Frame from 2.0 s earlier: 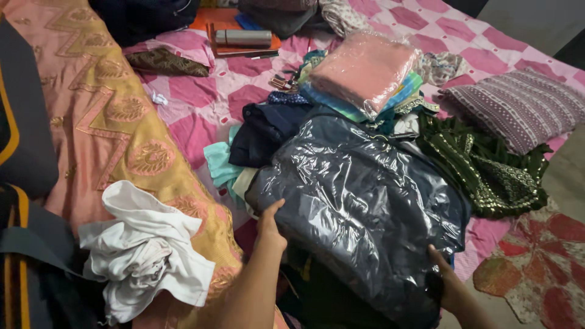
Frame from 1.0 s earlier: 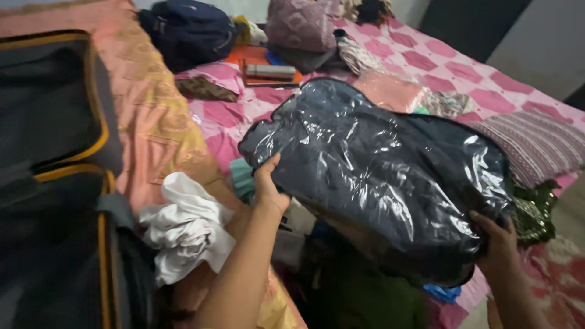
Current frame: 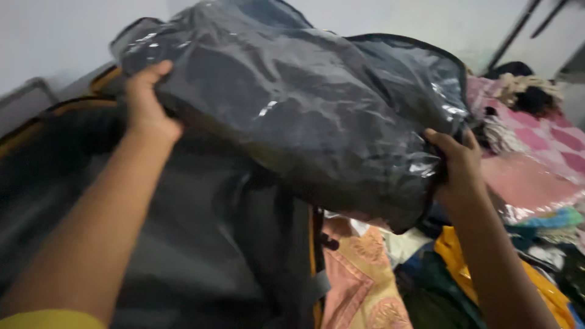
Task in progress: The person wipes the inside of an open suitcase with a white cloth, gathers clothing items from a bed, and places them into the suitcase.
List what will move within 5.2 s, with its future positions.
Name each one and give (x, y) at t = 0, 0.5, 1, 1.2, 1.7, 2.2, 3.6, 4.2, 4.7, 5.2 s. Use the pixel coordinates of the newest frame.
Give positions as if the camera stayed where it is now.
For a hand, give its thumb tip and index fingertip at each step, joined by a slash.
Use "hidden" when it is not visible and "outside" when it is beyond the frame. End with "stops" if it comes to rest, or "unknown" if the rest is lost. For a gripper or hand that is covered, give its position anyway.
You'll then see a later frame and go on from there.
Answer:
dark suit in clear plastic garment bag: (297, 114) (160, 152) (144, 207) (157, 214) (148, 204) (157, 203) (168, 202) (159, 193) stops
left hand: (167, 64)/(180, 57) outside outside (15, 214)/(19, 218) (42, 199)/(15, 191) (119, 166)/(119, 146) (176, 185)/(184, 165) (188, 154)/(199, 152) (271, 139)/(278, 133) (340, 141)/(344, 134)
right hand: (430, 132)/(437, 119) (281, 136)/(285, 117) (237, 171)/(242, 164) (247, 197)/(267, 202) (214, 192)/(249, 142) (200, 173)/(215, 148) (269, 175)/(277, 160) (283, 150)/(277, 129) (369, 159)/(367, 135) (453, 190)/(455, 169)

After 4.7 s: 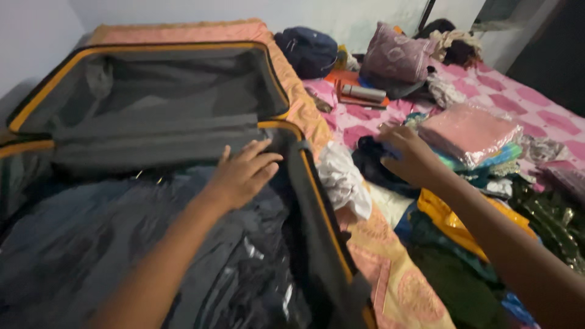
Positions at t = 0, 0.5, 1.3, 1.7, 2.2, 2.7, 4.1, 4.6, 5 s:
folded yellow and dark green clothes stack: (466, 227) (466, 227) (466, 227) (466, 227) (466, 227) (463, 223) (431, 154) (409, 128) (388, 148)
left hand: (274, 169)/(277, 158) (351, 151)/(350, 141) (433, 159)/(430, 149) (432, 179)/(428, 173) (426, 201)/(416, 196) (428, 201)/(403, 201) (414, 142)/(409, 139) (392, 123)/(386, 120) (370, 142)/(364, 143)
right hand: (384, 163)/(376, 138) (463, 171)/(461, 150) (478, 187)/(481, 174) (506, 200)/(503, 199) (529, 227)/(529, 234) (505, 215)/(497, 226) (461, 156)/(454, 159) (434, 125)/(427, 127) (410, 137)/(405, 141)

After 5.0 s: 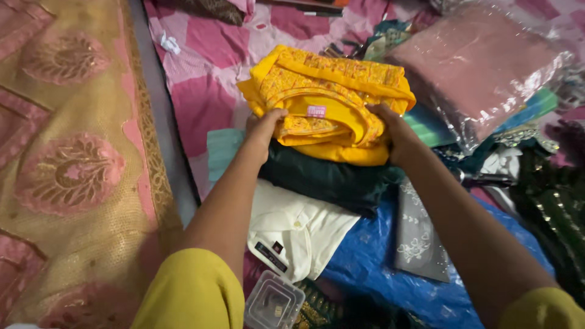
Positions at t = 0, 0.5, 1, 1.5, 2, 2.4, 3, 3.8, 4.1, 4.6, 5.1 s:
blue plastic package: (420, 265) (420, 265) (420, 265) (420, 265) (420, 265) (420, 265) (453, 266) (473, 286) (477, 295) (475, 312) outside
left hand: (284, 111)/(277, 107) (286, 108)/(267, 120) (288, 108)/(254, 122) (264, 151)/(228, 161) (324, 249)/(317, 245) (344, 245)/(328, 256) (353, 244)/(339, 244) (360, 244)/(356, 244) (365, 259)/(349, 248) (374, 292)/(356, 265) (341, 277)/(347, 267)
right hand: (369, 107)/(360, 110) (371, 99)/(370, 113) (377, 98)/(373, 112) (412, 119)/(410, 129) (506, 236)/(512, 234) (517, 293)/(521, 288) (542, 316)/(524, 318) outside/(580, 325) outside outside outside

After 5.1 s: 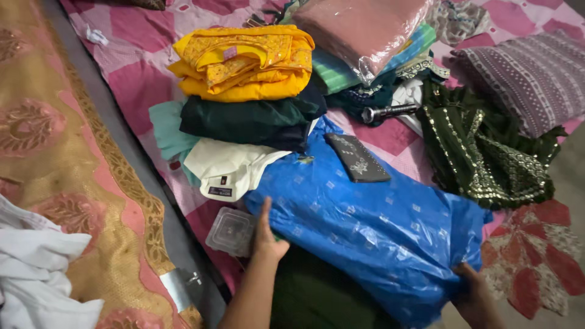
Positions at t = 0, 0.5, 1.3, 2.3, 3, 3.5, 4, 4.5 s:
blue plastic package: (370, 224) (373, 226) (378, 231) (414, 237) (286, 263) hidden hidden hidden
left hand: (270, 200)/(281, 199) (291, 197)/(283, 198) (284, 208)/(287, 199) (253, 215)/(255, 199) outside unknown
right hand: (458, 265)/(451, 256) (446, 262)/(438, 266) (475, 282)/(467, 276) (518, 322)/(529, 299) (460, 303)/(491, 280) (341, 235)/(347, 185) unknown

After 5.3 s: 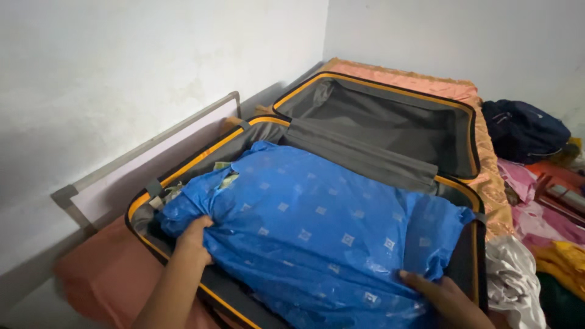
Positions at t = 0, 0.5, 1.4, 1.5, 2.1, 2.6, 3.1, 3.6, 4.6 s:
blue plastic package: (315, 233) (308, 234) (303, 235) (305, 234) (305, 236) (341, 224) stops
left hand: (213, 220)/(215, 220) (205, 220)/(148, 220) (293, 202)/(288, 177) (293, 204)/(288, 178) (296, 204)/(292, 177) (297, 203)/(295, 172) (327, 188)/(336, 158) (399, 205)/(408, 175) outside
right hand: (406, 272)/(419, 276) (386, 246)/(435, 204) (300, 227)/(313, 192) (300, 228)/(312, 191) (308, 229)/(318, 191) (323, 216)/(334, 189) (401, 199)/(418, 179) (531, 233)/(556, 211) outside

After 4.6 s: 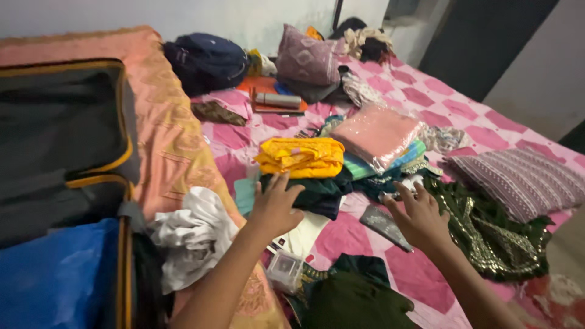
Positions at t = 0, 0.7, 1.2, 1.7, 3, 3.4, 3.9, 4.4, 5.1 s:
dark olive green garment: (356, 303) (356, 303) (356, 303) (368, 313) (346, 226) (346, 212) (387, 201) (376, 196) (366, 215)
left hand: (299, 215)/(299, 186) (336, 243)/(334, 222) (353, 275)/(349, 255) (352, 278)/(348, 257) (334, 191)/(332, 176) (336, 147)/(333, 126) (326, 156)/(321, 88) (354, 121)/(335, 98) (372, 150)/(353, 105)
right hand: (385, 203)/(397, 185) (384, 286)/(401, 277) (380, 306)/(400, 300) (379, 296)/(394, 294) (373, 172)/(378, 153) (343, 200)/(371, 131) (420, 111)/(404, 65) (425, 107)/(410, 59) (404, 119)/(384, 91)

